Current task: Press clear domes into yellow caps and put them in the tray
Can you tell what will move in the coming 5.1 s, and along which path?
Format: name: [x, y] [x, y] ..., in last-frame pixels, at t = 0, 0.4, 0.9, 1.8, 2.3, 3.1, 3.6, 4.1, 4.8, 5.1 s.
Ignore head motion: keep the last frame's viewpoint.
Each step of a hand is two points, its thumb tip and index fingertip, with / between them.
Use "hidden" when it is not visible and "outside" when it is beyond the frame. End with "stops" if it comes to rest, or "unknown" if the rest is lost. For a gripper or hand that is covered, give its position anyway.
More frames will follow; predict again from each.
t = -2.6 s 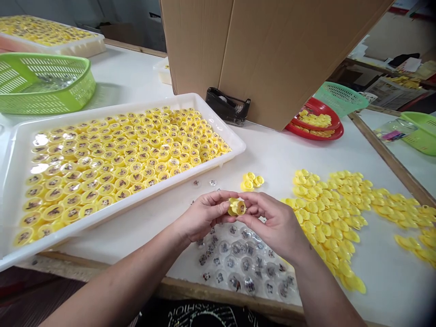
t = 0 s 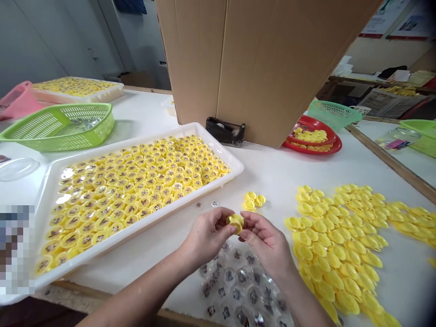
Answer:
yellow cap: [236, 222] [208, 171] hidden hidden hidden hidden hidden hidden hidden hidden
yellow cap: [256, 217] [256, 217] [256, 218] [231, 215] [208, 211] [225, 223] [227, 225] [225, 223] [229, 225] [211, 158]
clear printed dome: hidden hidden hidden hidden [222, 211] [230, 222] [231, 225] [226, 226] [228, 229] hidden
left hand: [235, 221]/[233, 213] [208, 174]/[212, 171] [208, 181]/[212, 181] [229, 205]/[234, 204] [205, 203]/[210, 204] [222, 224]/[224, 213] [227, 233]/[228, 217] [232, 237]/[233, 214] [230, 226]/[229, 219] [212, 164]/[212, 159]
right hand: [243, 228]/[242, 216] [272, 224]/[270, 215] [258, 222]/[257, 212] [232, 222]/[232, 211] [223, 216]/[221, 213] [233, 230]/[230, 218] [236, 233]/[228, 221] [235, 230]/[228, 224] [232, 230]/[232, 224] [255, 213]/[255, 204]

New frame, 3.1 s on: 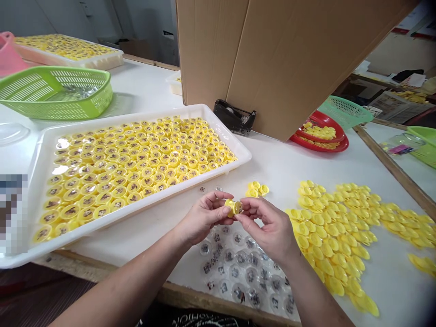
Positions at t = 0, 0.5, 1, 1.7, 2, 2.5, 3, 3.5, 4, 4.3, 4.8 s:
yellow cap: [233, 208] [235, 210] [233, 209] [236, 211] [222, 142] hidden hidden hidden hidden hidden hidden
yellow cap: [252, 193] [252, 193] [252, 193] [252, 193] [252, 193] [252, 193] [252, 197] [231, 196] [236, 203] [242, 217] [243, 216]
left hand: [231, 209]/[231, 199] [236, 218]/[236, 202] [241, 222]/[241, 200] [238, 211]/[235, 206] [222, 148]/[222, 143] [210, 160]/[217, 160] [232, 183]/[234, 180] [226, 192]/[233, 190] [232, 200]/[237, 196] [238, 207]/[245, 210] [241, 210]/[246, 208]
right hand: [240, 216]/[239, 204] [244, 218]/[237, 207] [243, 216]/[236, 210] [240, 215]/[239, 210] [263, 201]/[262, 193] [278, 200]/[276, 195] [260, 201]/[258, 203] [248, 215]/[244, 214] [251, 221]/[247, 213] [251, 219]/[248, 210] [246, 220]/[244, 210]

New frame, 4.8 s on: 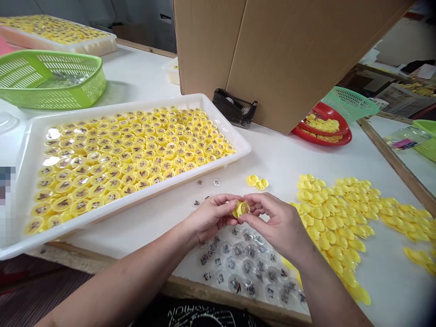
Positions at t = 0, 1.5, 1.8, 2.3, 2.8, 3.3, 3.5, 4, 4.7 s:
yellow cap: [240, 210] [237, 216] [241, 213] [239, 214] [242, 210] [245, 194] [229, 134] hidden hidden
clear printed dome: [244, 210] [242, 217] [249, 216] [245, 214] [241, 213] [244, 196] hidden hidden hidden
yellow cap: [262, 183] [262, 183] [262, 183] [262, 183] [262, 183] [262, 183] [262, 183] [262, 183] [261, 201]
left hand: [239, 203]/[244, 202] [242, 204]/[248, 215] [245, 211]/[250, 213] [244, 207]/[247, 216] [243, 215]/[244, 209] [246, 193]/[244, 188] [232, 141]/[231, 137] [220, 158]/[227, 157] [243, 199]/[243, 194]
right hand: [244, 214]/[242, 204] [245, 218]/[237, 214] [248, 218]/[241, 207] [245, 216]/[238, 214] [244, 218]/[245, 210] [258, 209]/[256, 196] [269, 203]/[266, 193] [274, 198]/[271, 192] [262, 204]/[261, 200]

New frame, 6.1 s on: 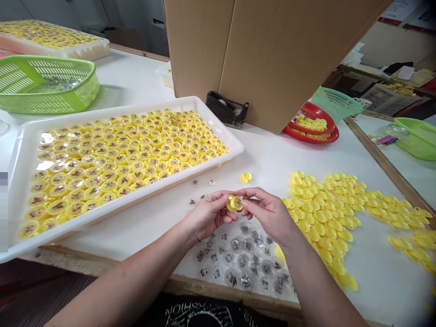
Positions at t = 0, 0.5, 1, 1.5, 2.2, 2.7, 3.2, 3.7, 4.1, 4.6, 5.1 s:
yellow cap: [234, 203] [237, 207] [237, 207] [234, 200] [235, 175] [227, 149] [223, 148] hidden hidden hidden hidden
clear printed dome: [238, 203] [241, 207] [241, 207] [234, 203] [235, 178] hidden hidden hidden hidden hidden hidden
yellow cap: [246, 177] [246, 177] [246, 177] [246, 177] [246, 177] [246, 177] [246, 177] [234, 188] [196, 199] [209, 192] [236, 199]
clear printed dome: [212, 182] [212, 182] [212, 182] [212, 182] [212, 182] [212, 182] [212, 182] [211, 182] [211, 182] [227, 185] [241, 198]
left hand: [230, 196]/[238, 197] [236, 200]/[240, 200] [238, 204]/[241, 199] [241, 207]/[239, 201] [238, 176]/[233, 166] [222, 154]/[226, 152] [221, 151]/[227, 148] [222, 184]/[226, 181] [193, 194]/[199, 189] [205, 186]/[211, 184] [234, 192]/[237, 190]
right hand: [242, 201]/[235, 194] [239, 213]/[239, 204] [242, 211]/[237, 203] [240, 210]/[240, 196] [255, 202]/[254, 186] [260, 197]/[259, 186] [263, 188]/[253, 179] [235, 193]/[232, 185] [217, 185]/[209, 182] [233, 188]/[227, 188] [243, 194]/[239, 190]

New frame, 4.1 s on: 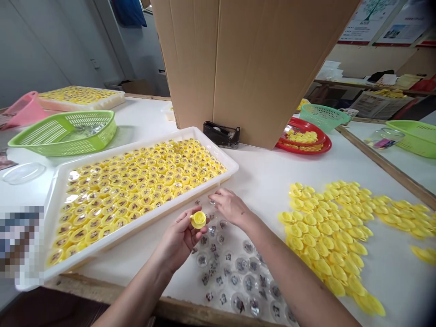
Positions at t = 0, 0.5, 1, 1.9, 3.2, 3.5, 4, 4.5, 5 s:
yellow cap: [198, 219] [210, 211] [234, 216] [231, 218] [210, 152] hidden hidden hidden hidden
clear printed dome: [212, 201] [227, 203] [238, 214] [234, 219] hidden hidden hidden hidden hidden
left hand: [195, 214]/[200, 209] [205, 206]/[211, 203] [230, 209]/[234, 207] [231, 217]/[234, 211] [213, 157]/[212, 153] [209, 168]/[213, 167] [222, 183]/[224, 184] [274, 219]/[282, 213] [284, 219]/[284, 213]
right hand: [217, 204]/[210, 201] [233, 205]/[227, 206] [239, 210]/[235, 207] [235, 222]/[229, 217] [256, 209]/[253, 202] [253, 211]/[250, 202] [232, 228]/[219, 219] [219, 245]/[224, 234] [227, 253]/[223, 251]

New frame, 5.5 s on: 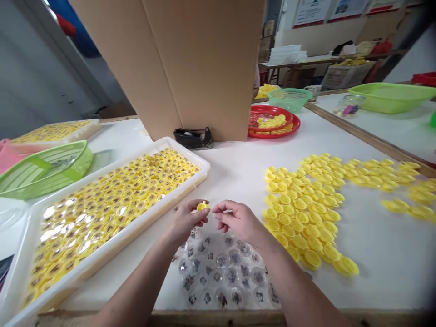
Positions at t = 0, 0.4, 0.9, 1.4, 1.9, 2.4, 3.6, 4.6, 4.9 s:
yellow cap: [202, 207] [205, 211] [208, 213] [209, 212] [209, 214] [208, 213] [209, 215] [188, 158] hidden
left hand: [212, 208]/[209, 203] [203, 204]/[209, 204] [205, 209]/[211, 206] [208, 211]/[210, 205] [209, 216]/[213, 208] [211, 217]/[211, 208] [212, 221]/[214, 214] [189, 160]/[190, 158] [197, 169]/[199, 169]
right hand: [216, 214]/[210, 213] [214, 214]/[212, 210] [213, 214]/[210, 208] [216, 218]/[211, 206] [215, 218]/[209, 209] [215, 218]/[210, 207] [210, 217]/[212, 215] [227, 195]/[225, 193] [225, 196]/[224, 194]

